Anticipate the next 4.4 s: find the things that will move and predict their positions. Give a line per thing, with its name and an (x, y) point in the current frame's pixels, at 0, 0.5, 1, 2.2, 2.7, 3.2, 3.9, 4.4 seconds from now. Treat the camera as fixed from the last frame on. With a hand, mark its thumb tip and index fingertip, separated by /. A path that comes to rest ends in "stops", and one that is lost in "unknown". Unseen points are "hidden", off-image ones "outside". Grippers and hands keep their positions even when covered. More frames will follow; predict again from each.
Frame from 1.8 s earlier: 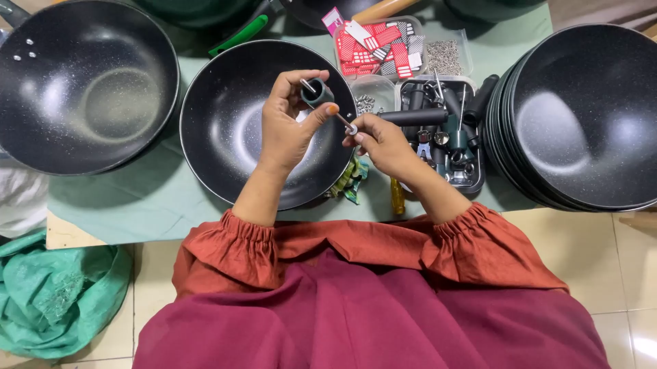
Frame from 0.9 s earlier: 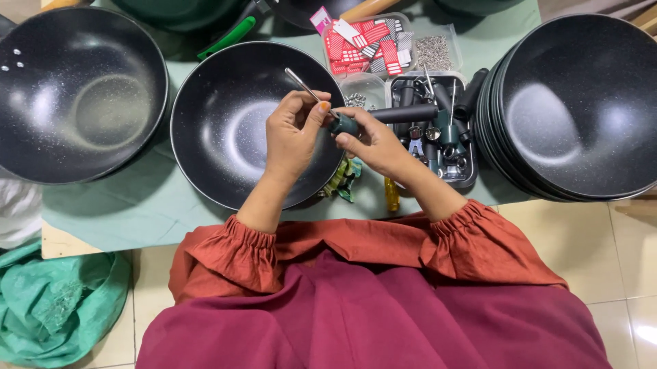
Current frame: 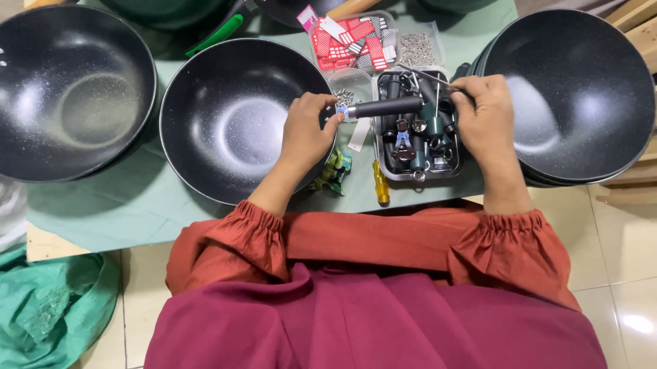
dark green handle end cap: (462, 90) (501, 93) (499, 98) (422, 109) stops
long metal eye bolt: (432, 78) (460, 90) (458, 100) hidden hidden hidden hidden hidden
left hand: (340, 117)/(335, 102) (351, 123)/(350, 100) (353, 118)/(347, 103) (352, 119)/(348, 107) stops
right hand: (454, 95)/(449, 90) (488, 101)/(486, 96) (490, 104)/(487, 102) (420, 122)/(420, 101) stops

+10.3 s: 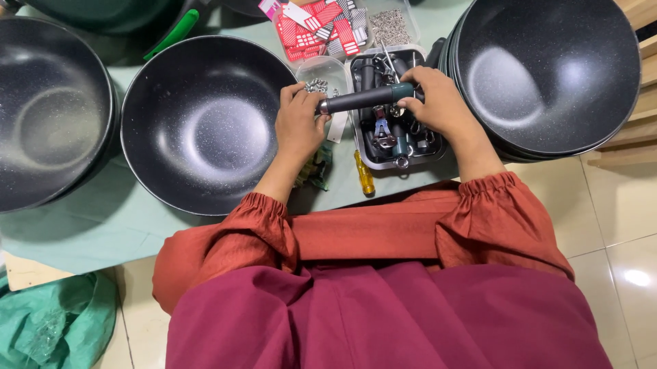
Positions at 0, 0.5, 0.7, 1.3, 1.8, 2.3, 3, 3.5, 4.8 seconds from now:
dark green handle end cap: (402, 91) (403, 91) (403, 92) (404, 95) (403, 94) (401, 93) (401, 91) (401, 90) (394, 79)
left hand: (323, 117)/(321, 97) (323, 117)/(322, 98) (323, 118)/(322, 99) (322, 118)/(323, 100) (322, 118)/(322, 100) (323, 117)/(321, 100) (322, 118)/(320, 98) (323, 116)/(320, 99) (390, 100)/(379, 66)
right hand: (404, 102)/(404, 84) (406, 100)/(404, 85) (405, 105)/(404, 78) (406, 110)/(408, 88) (406, 109)/(406, 86) (406, 105)/(405, 85) (406, 95)/(402, 84) (406, 95)/(401, 83) (405, 84)/(399, 61)

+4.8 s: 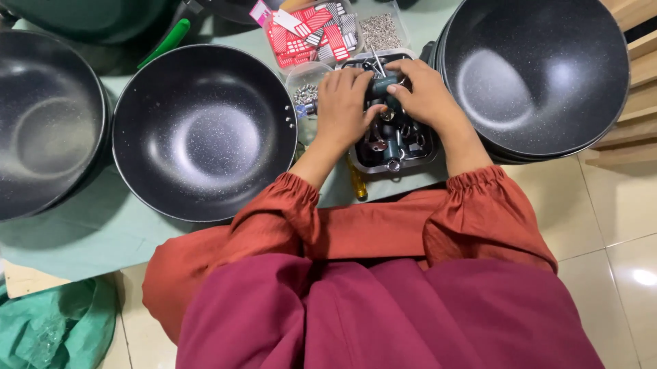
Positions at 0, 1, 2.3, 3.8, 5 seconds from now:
right hand: (396, 90)/(389, 68) (407, 72)/(402, 61) (410, 66)/(405, 59) (406, 65)/(404, 57) (407, 75)/(402, 79)

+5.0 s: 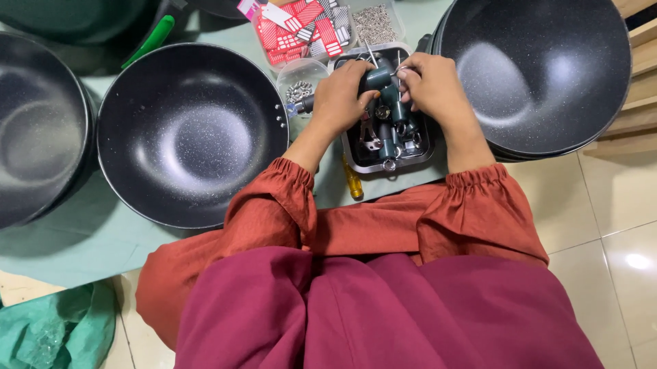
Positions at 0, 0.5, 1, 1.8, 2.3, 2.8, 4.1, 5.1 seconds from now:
dark green handle end cap: (378, 79) (379, 80) (378, 81) (385, 83) stops
left hand: (373, 95)/(370, 68) (374, 96)/(370, 72) (373, 96)/(371, 70) (300, 124)/(302, 106) (301, 122)/(299, 109) (301, 123)/(300, 110) (308, 122)/(307, 100) (306, 120)/(307, 100)
right hand: (403, 74)/(398, 79) (404, 80)/(399, 65) (407, 69)/(397, 62) (412, 69)/(401, 70) (418, 75)/(406, 74) (416, 75)/(405, 75) (412, 77)/(402, 73) (404, 74)/(403, 93)

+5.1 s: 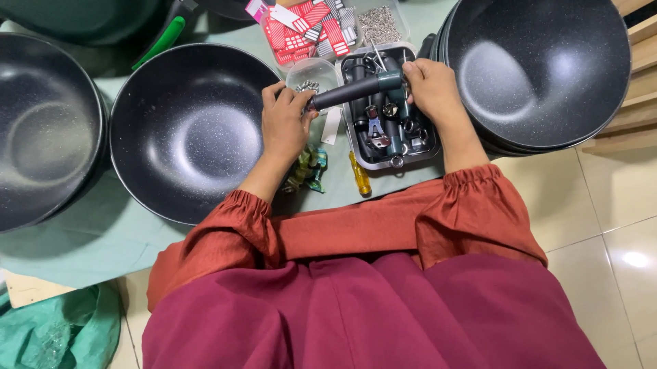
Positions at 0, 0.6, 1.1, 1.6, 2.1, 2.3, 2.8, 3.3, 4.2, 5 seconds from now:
right hand: (408, 67)/(407, 86) (407, 71)/(401, 77) (408, 73)/(404, 66) (406, 67)/(402, 81) (407, 66)/(407, 69) (406, 71)/(402, 60) (404, 63)/(404, 80) (405, 65)/(405, 66) (403, 68)/(403, 67) (405, 66)/(397, 68)

